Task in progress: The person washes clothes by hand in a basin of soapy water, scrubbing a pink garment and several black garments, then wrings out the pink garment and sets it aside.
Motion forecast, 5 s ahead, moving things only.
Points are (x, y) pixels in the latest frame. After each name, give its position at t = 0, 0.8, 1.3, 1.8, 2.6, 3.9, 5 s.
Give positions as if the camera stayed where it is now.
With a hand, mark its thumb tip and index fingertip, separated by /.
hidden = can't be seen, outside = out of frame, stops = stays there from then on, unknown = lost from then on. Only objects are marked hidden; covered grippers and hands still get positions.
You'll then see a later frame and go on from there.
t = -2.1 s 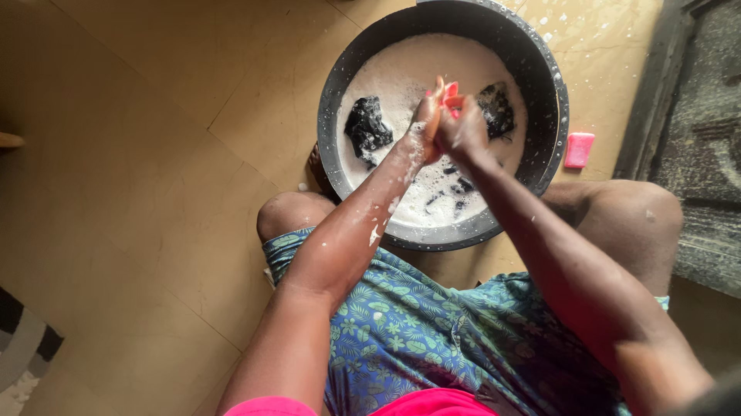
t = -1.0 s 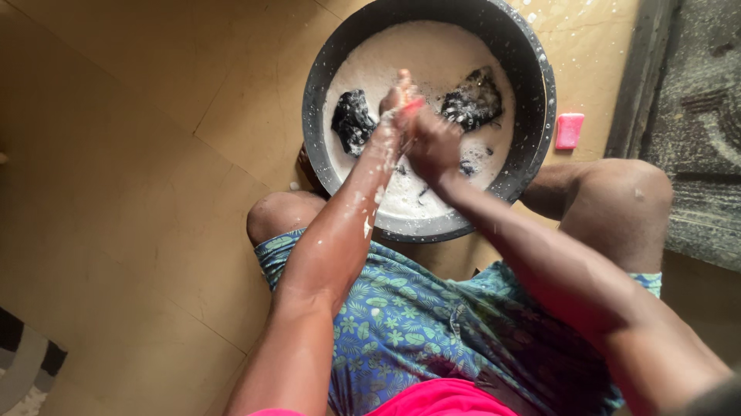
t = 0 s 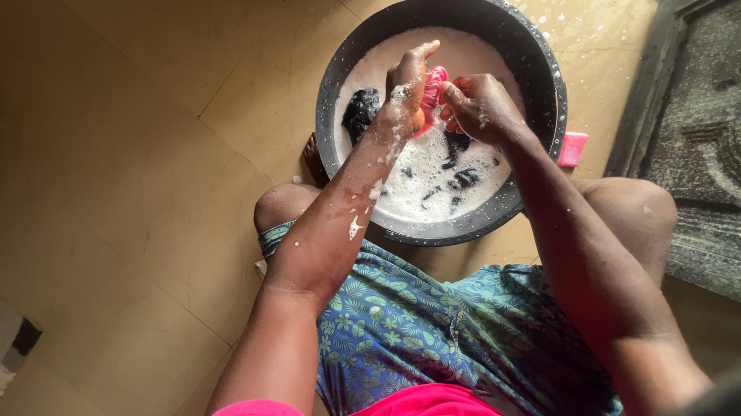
pink garment: (432, 95) (432, 98) (435, 102) (441, 106) (446, 108) (435, 136) (455, 105)
left hand: (430, 41)/(429, 60) (432, 45)/(425, 67) (433, 46)/(430, 65) (441, 48)/(445, 72) (455, 44)/(460, 72) (456, 55)/(444, 70) (454, 86)/(474, 112)
right hand: (441, 85)/(443, 102) (440, 86)/(445, 105) (442, 84)/(445, 101) (441, 74)/(434, 104) (456, 65)/(436, 102) (460, 121)/(459, 124) (449, 106)/(464, 114)

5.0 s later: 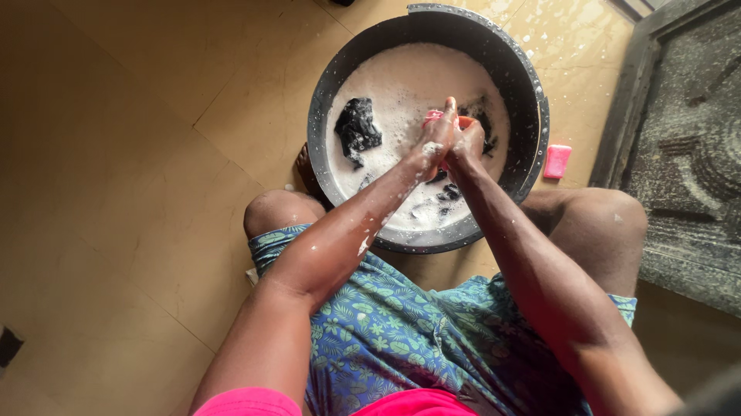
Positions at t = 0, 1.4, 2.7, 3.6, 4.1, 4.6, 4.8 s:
pink garment: (446, 118) (428, 127) (439, 125) (440, 131) (436, 136) (440, 126) (441, 129)
left hand: (445, 100)/(464, 125) (422, 109)/(436, 117) (424, 103)/(436, 115) (429, 92)/(431, 104) (432, 83)/(438, 100) (441, 95)/(441, 107) (441, 100)/(441, 110)
right hand: (441, 119)/(455, 127) (427, 139)/(424, 154) (441, 116)/(438, 132) (454, 107)/(464, 117) (434, 110)/(439, 128) (425, 133)/(440, 137) (425, 133)/(440, 137)

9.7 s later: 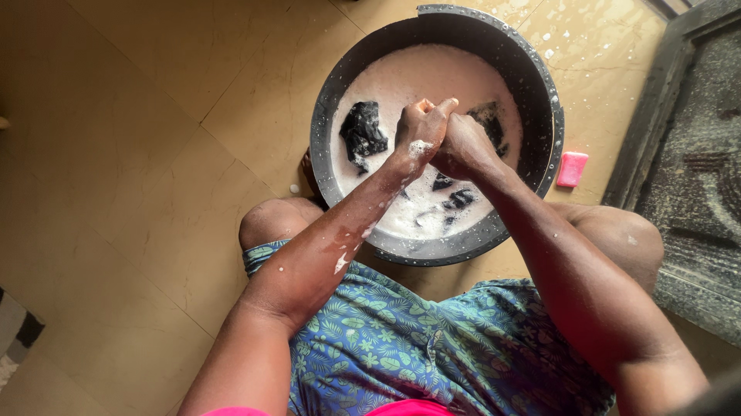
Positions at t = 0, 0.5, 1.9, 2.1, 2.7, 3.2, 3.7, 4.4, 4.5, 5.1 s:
pink garment: hidden hidden hidden hidden hidden hidden hidden (417, 137) (423, 146) (437, 146)
left hand: (453, 102)/(443, 119) (453, 102)/(443, 119) (454, 102)/(444, 119) (454, 102)/(444, 119) (454, 103)/(444, 120) (453, 103)/(445, 119) (453, 103)/(444, 120) (417, 50)/(404, 60) (406, 44)/(400, 57) (430, 91)/(434, 107)
right hand: (421, 145)/(433, 136) (420, 144)/(433, 136) (421, 144)/(432, 133) (421, 146)/(432, 133) (421, 145)/(433, 134) (422, 146)/(433, 133) (421, 145)/(432, 136) (438, 142)/(438, 139) (438, 173)/(442, 159) (456, 129)/(456, 132)

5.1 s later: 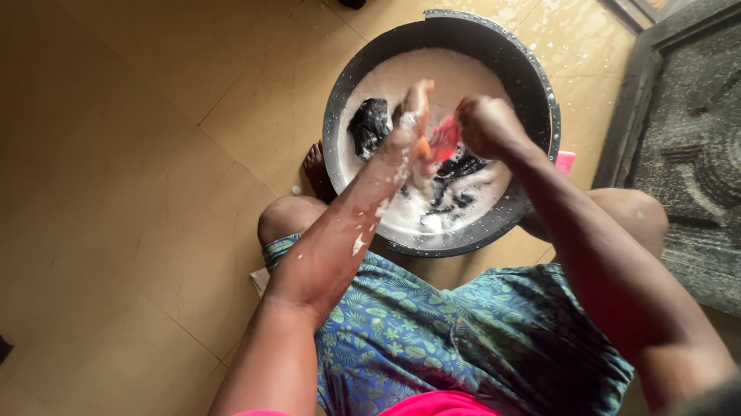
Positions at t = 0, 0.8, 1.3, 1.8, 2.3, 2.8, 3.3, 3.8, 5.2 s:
pink garment: (443, 140) (445, 111) (447, 121) (434, 124) (434, 120) (433, 124) (437, 119) (452, 128) (441, 124)
left hand: (439, 85)/(441, 101) (434, 101)/(452, 114) (423, 87)/(455, 116) (426, 116)/(439, 117) (426, 92)/(445, 98) (437, 87)/(439, 93) (443, 99)/(451, 111) (451, 93)/(463, 111) (427, 56)/(437, 53)
right hand: (462, 123)/(461, 126) (443, 128)/(445, 124) (445, 128)/(453, 121) (456, 117)/(445, 127) (446, 103)/(453, 138) (432, 144)/(435, 137) (441, 123)/(439, 137) (470, 97)/(468, 113) (491, 120)/(480, 122)

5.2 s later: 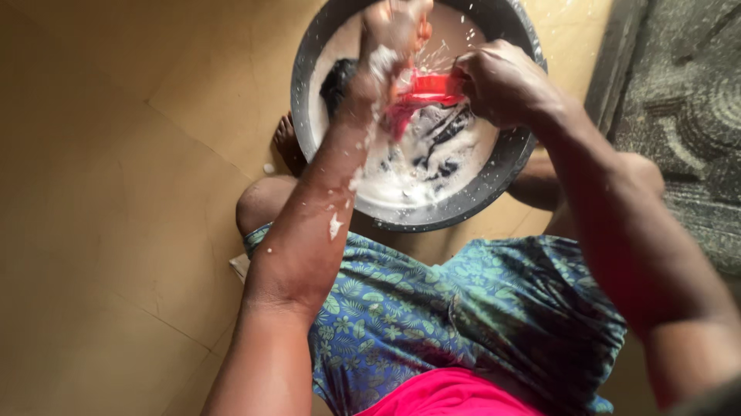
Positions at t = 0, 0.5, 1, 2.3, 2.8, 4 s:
left hand: (400, 20)/(411, 16) (423, 84)/(434, 88) (421, 80)/(436, 84) (411, 75)/(424, 81) (406, 65)/(434, 84) (413, 81)/(422, 93)
right hand: (471, 88)/(460, 91) (417, 121)/(417, 118) (455, 85)/(448, 111) (412, 115)/(410, 128) (428, 95)/(437, 93) (426, 102)/(430, 121)

